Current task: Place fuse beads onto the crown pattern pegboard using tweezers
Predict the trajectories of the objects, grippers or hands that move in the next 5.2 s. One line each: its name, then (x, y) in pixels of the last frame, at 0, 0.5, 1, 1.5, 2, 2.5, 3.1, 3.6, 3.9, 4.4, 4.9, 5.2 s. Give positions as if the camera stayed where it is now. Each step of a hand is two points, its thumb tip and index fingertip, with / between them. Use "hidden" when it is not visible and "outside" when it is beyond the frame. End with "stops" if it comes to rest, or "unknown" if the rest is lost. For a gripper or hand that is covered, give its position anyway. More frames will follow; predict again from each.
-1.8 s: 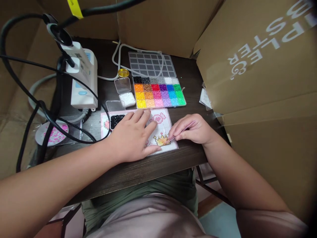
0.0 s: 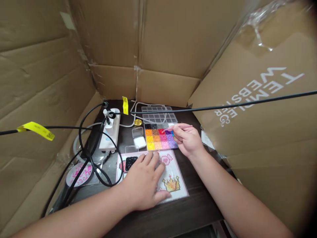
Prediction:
pink tweezers: (178, 128) (185, 148) (193, 172) (202, 196) (201, 198) (201, 198) (203, 183) (201, 173) (200, 167) (199, 157) (200, 187) (200, 186)

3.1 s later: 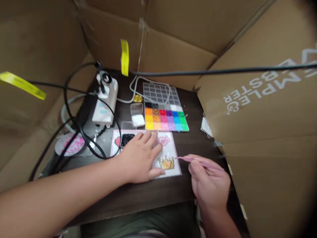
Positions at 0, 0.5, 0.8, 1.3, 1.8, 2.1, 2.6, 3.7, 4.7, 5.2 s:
pink tweezers: (199, 163) (200, 153) (201, 148) (201, 138) (194, 166) (195, 165) (196, 166) (194, 165) (173, 107) (182, 107)

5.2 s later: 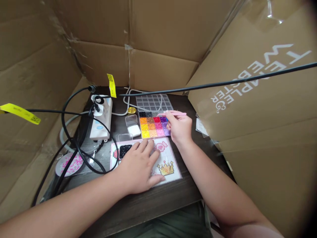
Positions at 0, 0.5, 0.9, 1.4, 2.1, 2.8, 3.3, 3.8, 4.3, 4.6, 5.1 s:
pink tweezers: (172, 114) (193, 164) (191, 165) (192, 165) (165, 115) (188, 142) (189, 161) (189, 162) (188, 142) (170, 112) (171, 114)
right hand: (166, 110)/(163, 114) (181, 166)/(181, 167) (180, 166)/(179, 168) (181, 166)/(181, 168) (157, 111)/(154, 116) (178, 140)/(176, 140) (180, 162)/(179, 165) (179, 163)/(179, 165) (183, 139)/(180, 141) (161, 108)/(160, 113) (163, 112)/(163, 117)

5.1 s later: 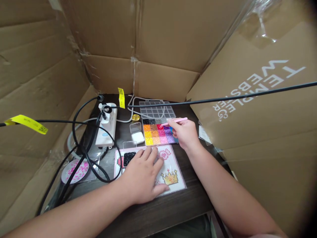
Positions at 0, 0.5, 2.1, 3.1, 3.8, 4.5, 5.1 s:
pink tweezers: (174, 122) (194, 161) (171, 135) (194, 169) (193, 171) (173, 133) (188, 164)
right hand: (167, 120)/(167, 125) (188, 162)/(187, 160) (163, 131)/(163, 136) (185, 172)/(184, 173) (182, 173)/(182, 175) (165, 130)/(164, 135) (181, 166)/(179, 165)

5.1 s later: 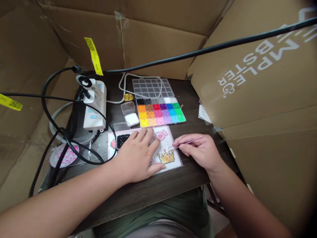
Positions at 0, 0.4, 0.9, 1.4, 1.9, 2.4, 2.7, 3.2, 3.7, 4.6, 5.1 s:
pink tweezers: (185, 143) (189, 148) (188, 147) (187, 135) (172, 117) (176, 117) (187, 136) (192, 150) (191, 151) (191, 145) (170, 118)
right hand: (177, 145)/(175, 144) (179, 150)/(179, 152) (178, 151)/(177, 153) (180, 133)/(178, 134) (164, 116)/(161, 119) (168, 115)/(167, 119) (178, 135)/(177, 133) (180, 152)/(181, 151) (179, 154)/(180, 154) (182, 146)/(183, 146) (160, 113)/(161, 115)

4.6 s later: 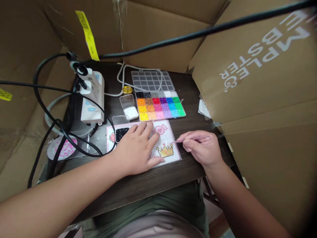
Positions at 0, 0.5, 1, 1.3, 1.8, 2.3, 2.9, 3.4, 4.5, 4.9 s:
pink tweezers: (191, 139) (170, 112) (190, 144) (191, 147) (192, 148) (179, 113) (181, 128) (191, 145) (174, 108) (184, 119)
right hand: (182, 140)/(183, 140) (160, 107)/(161, 109) (179, 146)/(180, 146) (180, 151)/(181, 152) (180, 151)/(181, 153) (170, 112)/(170, 113) (174, 128)/(174, 128) (179, 149)/(180, 151) (163, 108)/(164, 109) (174, 118)/(174, 118)

